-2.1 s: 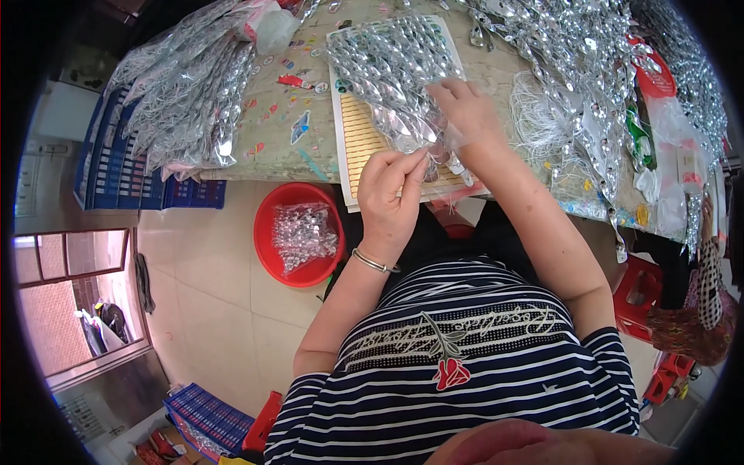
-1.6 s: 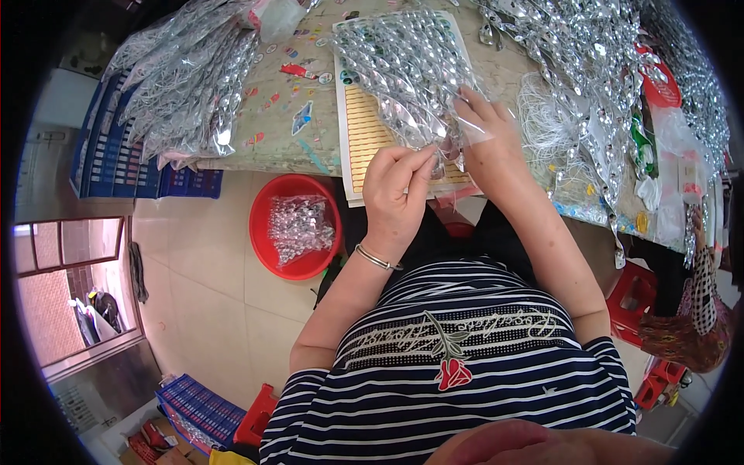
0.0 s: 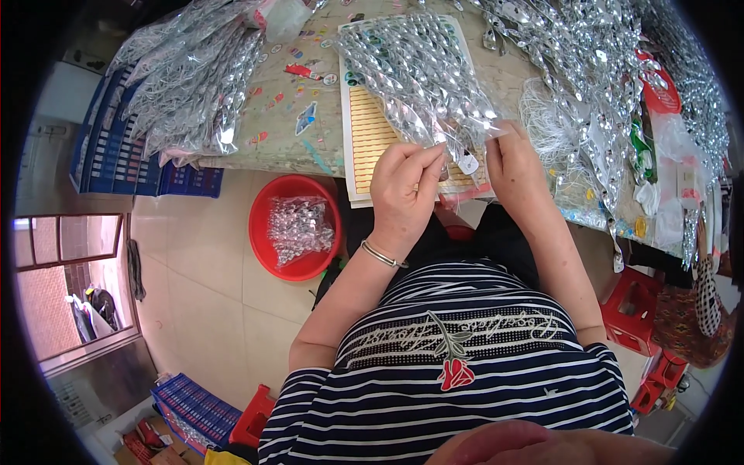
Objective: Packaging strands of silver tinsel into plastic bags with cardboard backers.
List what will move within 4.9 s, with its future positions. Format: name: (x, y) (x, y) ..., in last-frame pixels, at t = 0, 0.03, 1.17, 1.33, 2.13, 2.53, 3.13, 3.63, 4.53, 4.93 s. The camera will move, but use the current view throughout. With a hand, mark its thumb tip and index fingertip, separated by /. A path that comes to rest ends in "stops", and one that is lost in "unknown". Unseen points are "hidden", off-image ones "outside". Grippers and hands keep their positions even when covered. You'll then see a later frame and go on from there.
left hand: (440, 161)/(440, 149) (440, 162)/(440, 149) (408, 177)/(409, 166) (408, 178)/(407, 164) (405, 170)/(404, 155) (398, 172)/(397, 158) (385, 180)/(380, 164) (477, 210)/(473, 204) (451, 148)/(449, 145) (453, 148)/(449, 143)
right hand: (490, 140)/(491, 133) (488, 140)/(489, 133) (437, 174)/(429, 158) (423, 186)/(415, 174) (414, 165)/(402, 123) (437, 192)/(426, 162) (502, 166)/(507, 141) (495, 153)/(499, 129) (485, 167)/(483, 145) (485, 170)/(482, 149)

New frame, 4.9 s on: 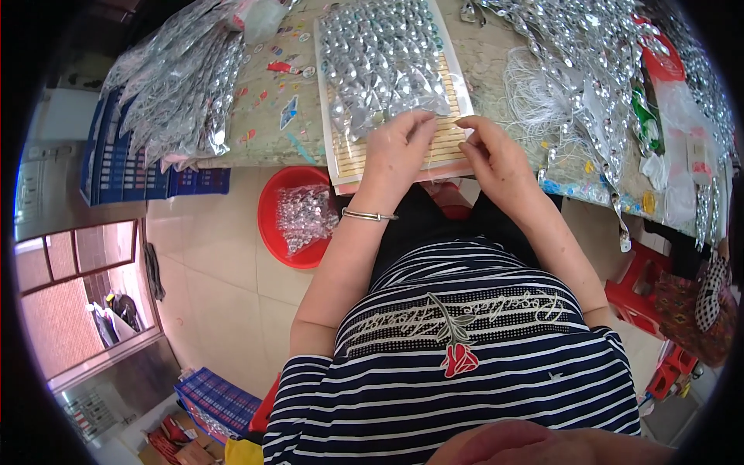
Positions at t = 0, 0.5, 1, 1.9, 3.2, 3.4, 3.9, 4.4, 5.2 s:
clear plastic bag of silver tinsel spirals: (386, 72) (386, 75) (388, 81) stops
pink adhesive backing strip: (436, 173) (419, 174) (412, 178) (398, 179) (394, 181) (399, 180) (395, 172) (393, 179) (391, 179)
left hand: (432, 127)/(430, 122) (394, 154)/(393, 151) (380, 184)/(378, 172) (357, 181)/(364, 185) (347, 184)/(361, 186) (347, 184)/(360, 189) (345, 185)/(356, 188) (371, 186)/(380, 192) (370, 179)/(385, 187)
right hand: (467, 147)/(462, 125) (475, 152)/(470, 131) (481, 152)/(477, 127) (408, 177)/(384, 154) (437, 193)/(406, 167) (471, 186)/(439, 158) (434, 190)/(407, 160) (418, 186)/(390, 159) (392, 166)/(375, 135)

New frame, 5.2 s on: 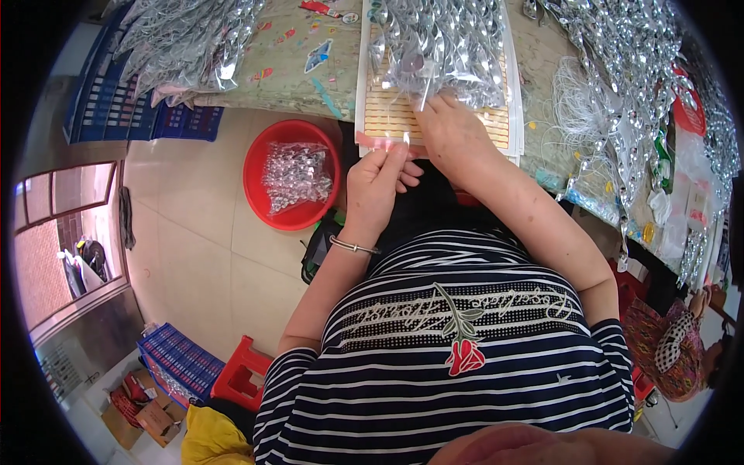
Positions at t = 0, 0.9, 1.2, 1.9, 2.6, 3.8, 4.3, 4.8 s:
pink adhesive backing strip: (421, 151) (411, 150) (408, 152) (403, 150) (379, 142) (474, 160) (593, 265) hidden
left hand: (400, 147)/(412, 158) (379, 156)/(395, 164) (352, 151)/(369, 161) (364, 120)/(366, 132) (367, 117)/(372, 136) (358, 124)/(365, 144) (349, 129)/(355, 146) (343, 138)/(344, 123)
right hand: (424, 138)/(414, 101) (428, 161)/(409, 136) (419, 144)/(399, 118) (411, 137)/(389, 112) (380, 145)/(379, 132) (507, 205)/(509, 206) (685, 248)/(683, 244) (545, 186)/(544, 165)

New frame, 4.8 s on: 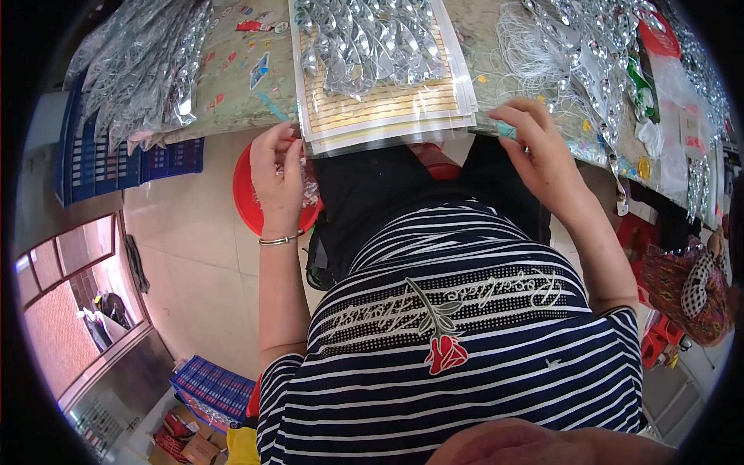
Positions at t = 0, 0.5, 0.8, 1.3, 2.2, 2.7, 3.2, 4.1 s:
clear plastic bag of silver tinsel spirals: (372, 46) (372, 52) (371, 52) (370, 46) (366, 27) (371, 36) (368, 40) (369, 25)
left hand: (296, 142)/(293, 128) (313, 142)/(320, 129) (312, 144)/(321, 130) (306, 142)/(309, 131) (306, 144)/(311, 133) (311, 141)/(318, 127) (308, 137)/(311, 127) (303, 99)/(300, 111)
right hand: (508, 138)/(498, 116) (474, 121)/(454, 106) (470, 117)/(452, 105) (467, 112)/(460, 107) (467, 117)/(458, 107) (465, 117)/(451, 108) (459, 114)/(455, 106) (458, 74)/(463, 75)

